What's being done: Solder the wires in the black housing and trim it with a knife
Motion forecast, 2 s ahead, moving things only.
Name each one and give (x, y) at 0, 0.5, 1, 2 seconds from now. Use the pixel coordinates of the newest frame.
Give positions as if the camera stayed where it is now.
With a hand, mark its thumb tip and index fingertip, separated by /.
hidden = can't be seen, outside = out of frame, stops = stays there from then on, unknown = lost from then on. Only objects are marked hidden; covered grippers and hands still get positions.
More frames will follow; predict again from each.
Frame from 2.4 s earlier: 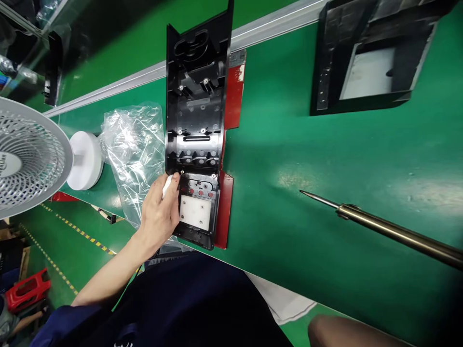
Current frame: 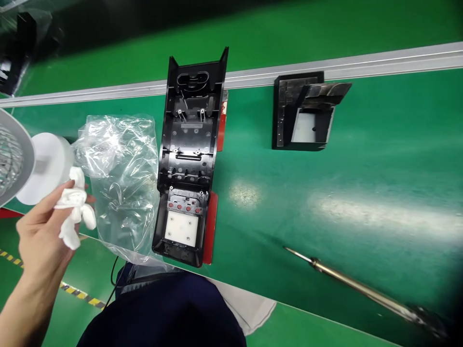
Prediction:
white cloth glove: (74, 207) (107, 209) (112, 205) (116, 212)
left hand: (86, 196)/(74, 181) (115, 209)/(114, 191) (117, 204)/(121, 208) (124, 210)/(123, 222)

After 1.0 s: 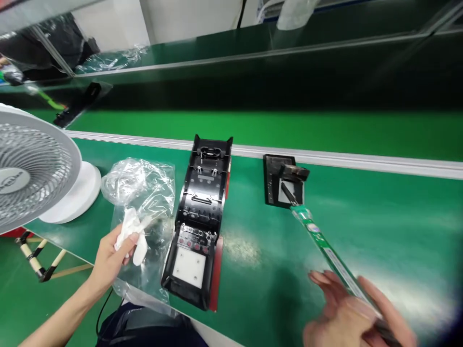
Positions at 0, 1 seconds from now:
left hand: (139, 234)/(136, 238) (142, 240)/(135, 253)

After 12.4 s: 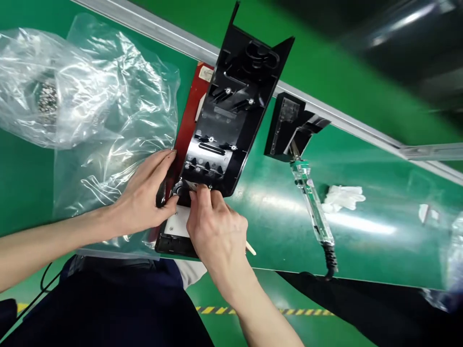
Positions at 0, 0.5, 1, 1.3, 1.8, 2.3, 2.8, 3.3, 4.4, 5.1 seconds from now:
cream utility knife: (247, 246) (252, 233) (251, 231) (251, 231) (251, 230) (252, 230) (252, 228) stops

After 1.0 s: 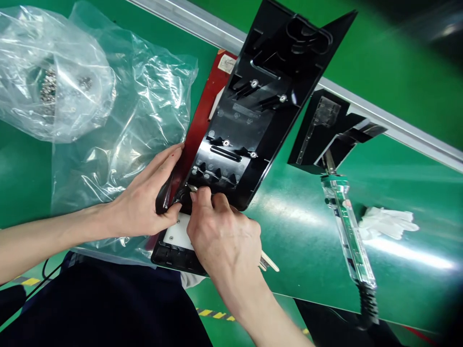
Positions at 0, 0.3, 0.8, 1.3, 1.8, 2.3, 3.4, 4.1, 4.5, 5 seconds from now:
right hand: (205, 200)/(205, 203) (206, 199)/(205, 202) (206, 202)/(206, 197) (204, 204)/(206, 196) (206, 205)/(207, 201) (207, 205)/(206, 198) (213, 202)/(207, 193) stops

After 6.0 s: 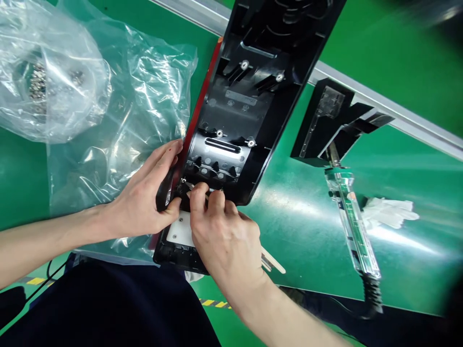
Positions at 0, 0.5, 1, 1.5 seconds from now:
cream utility knife: (267, 256) (210, 209) (194, 201) (201, 233)
right hand: (212, 201)/(206, 187) (225, 228)/(221, 201) (208, 219)/(200, 195) (194, 191)/(182, 204)

